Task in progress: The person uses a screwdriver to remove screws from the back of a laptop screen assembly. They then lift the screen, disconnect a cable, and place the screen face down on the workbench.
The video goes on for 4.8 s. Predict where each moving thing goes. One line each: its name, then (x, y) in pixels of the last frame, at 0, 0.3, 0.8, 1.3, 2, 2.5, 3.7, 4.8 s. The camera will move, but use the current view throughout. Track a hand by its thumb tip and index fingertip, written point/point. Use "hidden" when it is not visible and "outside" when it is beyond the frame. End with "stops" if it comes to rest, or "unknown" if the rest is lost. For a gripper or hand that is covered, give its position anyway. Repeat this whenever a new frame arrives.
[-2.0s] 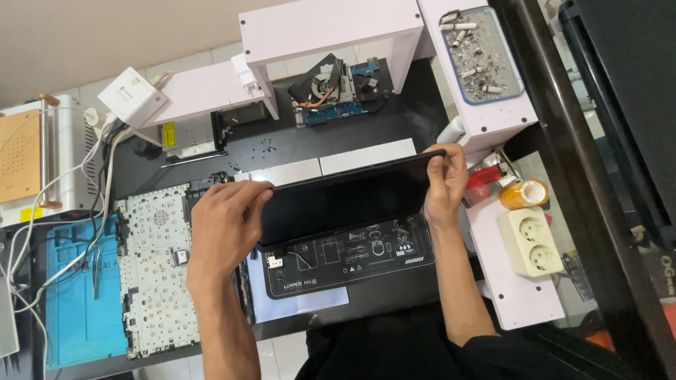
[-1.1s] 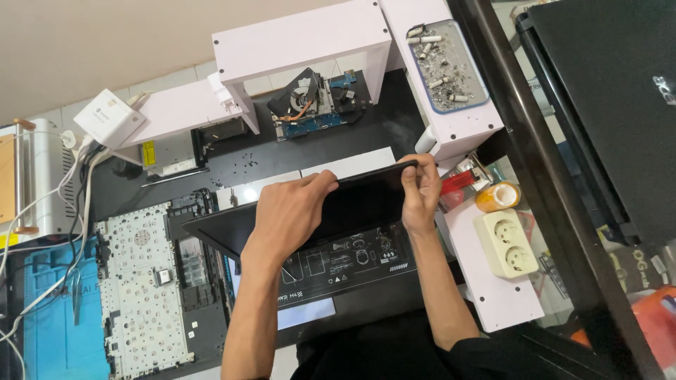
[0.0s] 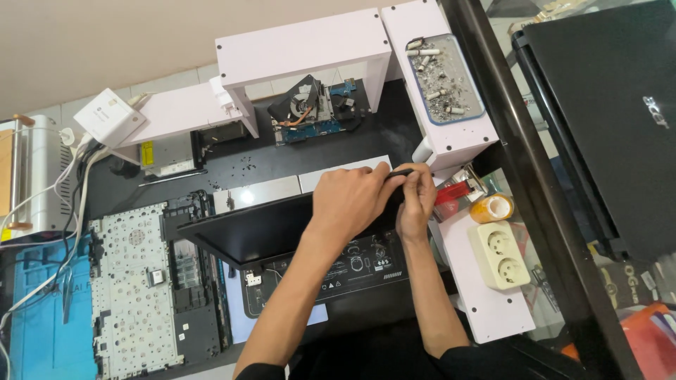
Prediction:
black Acer laptop screen assembly: (304, 217) (296, 217) (301, 223) (299, 229) (296, 231) (296, 229) (300, 228) (307, 225)
left hand: (401, 177)/(377, 180) (392, 179)/(372, 186) (314, 199)/(299, 207) (217, 225)/(216, 225) (228, 226)/(229, 220) (257, 217)/(258, 214) (170, 237)/(191, 229) (212, 249)/(225, 250)

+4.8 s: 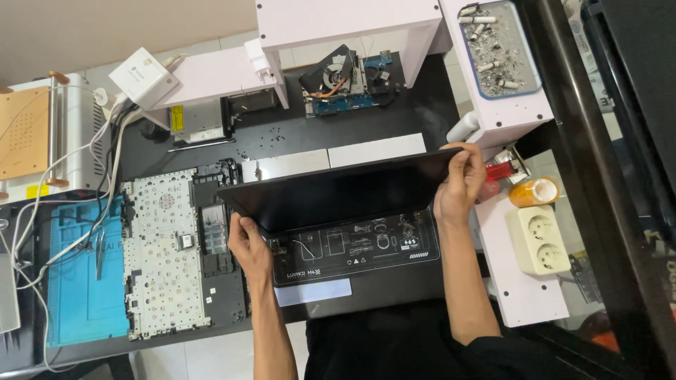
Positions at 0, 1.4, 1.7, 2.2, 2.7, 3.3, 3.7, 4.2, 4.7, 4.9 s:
black Acer laptop screen assembly: (342, 195) (337, 176) (337, 183) (337, 186) (342, 181) (343, 177) stops
left hand: (245, 214)/(256, 216) (250, 214)/(237, 187) (218, 217)/(247, 212) (243, 214)/(241, 210) (238, 203)/(241, 199) (240, 191)/(240, 189) (241, 190)/(241, 189) (242, 189)/(243, 187) stops
right hand: (463, 152)/(451, 150) (424, 184)/(420, 166) (431, 195)/(426, 164) (437, 189)/(422, 174) (457, 192)/(446, 180) (424, 195)/(430, 186) (426, 195)/(429, 185) (431, 196)/(430, 186) (444, 188)/(446, 182) (445, 187)/(447, 183)

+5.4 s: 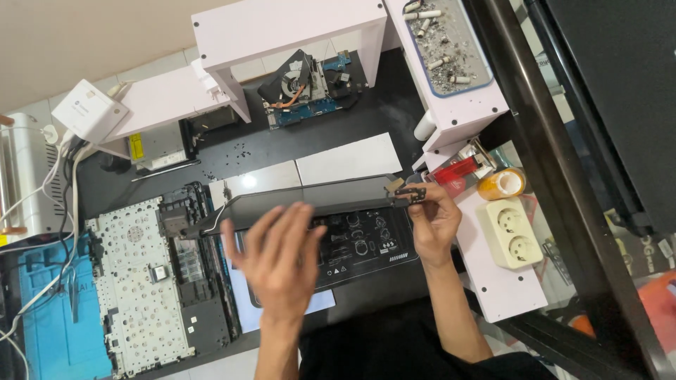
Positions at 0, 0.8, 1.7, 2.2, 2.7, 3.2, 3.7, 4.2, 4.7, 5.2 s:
black Acer laptop screen assembly: (301, 203) (305, 211) (305, 212) (300, 217) (296, 214) (293, 211) (294, 214) (294, 214) (288, 210) (289, 209)
left hand: (323, 225)/(308, 206) (372, 216)/(377, 207) (346, 221)/(346, 212) (313, 228)/(313, 222) (269, 229)/(268, 224) (278, 221)/(272, 215) (210, 249)/(194, 240) (204, 240)/(200, 236) (207, 245)/(202, 237) (206, 253)/(201, 230)
right hand: (410, 202)/(413, 198) (400, 212)/(406, 202) (390, 215)/(397, 206) (381, 226)/(386, 212) (382, 219)/(398, 197) (292, 225)/(284, 206) (285, 226)/(279, 219) stops

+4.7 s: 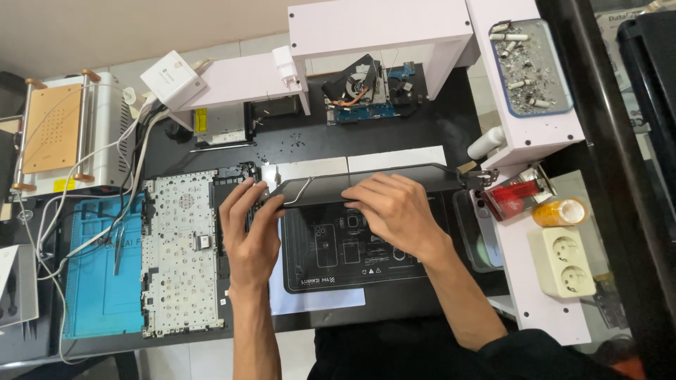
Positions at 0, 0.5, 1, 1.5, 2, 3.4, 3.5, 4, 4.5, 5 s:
left hand: (279, 206)/(280, 196) (280, 212)/(282, 188) (278, 220)/(277, 206) (285, 216)/(276, 182) (289, 214)/(284, 200) (286, 210)/(284, 201) (285, 210)/(283, 201) (285, 206)/(284, 199) (282, 206)/(280, 197) (269, 211)/(273, 207)
right hand: (352, 203)/(350, 195) (354, 205)/(352, 194) (352, 208)/(350, 198) (308, 212)/(305, 202) (305, 215)/(303, 204) (301, 208)/(303, 202) (301, 212)/(299, 205) (296, 209)/(289, 193) (306, 205)/(300, 194) (306, 207)/(298, 198)

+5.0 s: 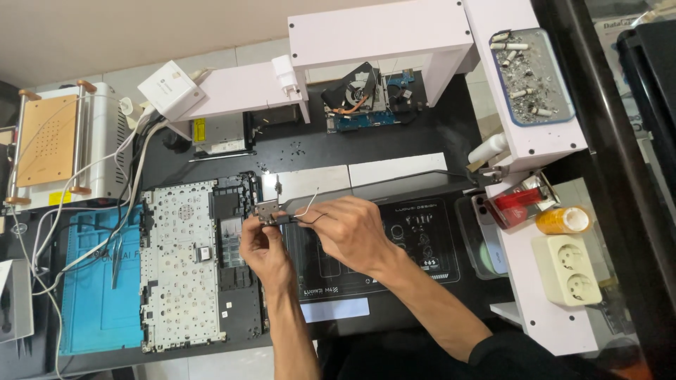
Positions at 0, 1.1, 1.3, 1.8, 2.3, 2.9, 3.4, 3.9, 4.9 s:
black Acer laptop screen assembly: (372, 194) (380, 231) (379, 236) (380, 242) (379, 245) (379, 246) (379, 246) (379, 246) (369, 210)
left hand: (272, 226)/(275, 221) (284, 255)/(292, 259) (289, 254)/(298, 259) (292, 252)/(306, 259) (293, 242)/(302, 245) (293, 242)/(304, 248) (294, 241)/(303, 246) (292, 223)/(296, 226) (286, 182)/(286, 186)
right hand: (310, 222)/(302, 213) (331, 288)/(318, 279) (330, 298)/(319, 291) (335, 314)/(327, 305) (335, 318)/(330, 309) (336, 319)/(330, 310) (337, 319)/(331, 309) (340, 322)/(332, 311) (438, 262)/(445, 242)

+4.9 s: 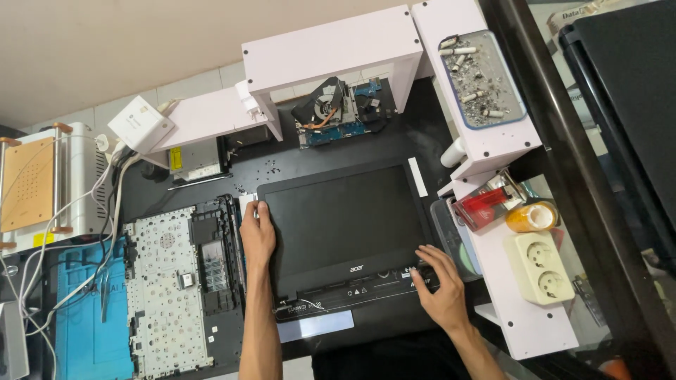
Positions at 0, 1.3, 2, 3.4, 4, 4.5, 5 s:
left hand: (262, 203)/(264, 206) (277, 230)/(267, 221) (282, 234)/(269, 222) (290, 237)/(280, 224) (255, 257)/(248, 250) (262, 253)/(253, 250) (286, 261)/(284, 254)
right hand: (416, 271)/(420, 250) (423, 267)/(423, 253) (423, 251)/(426, 232) (418, 238)/(419, 218) stops

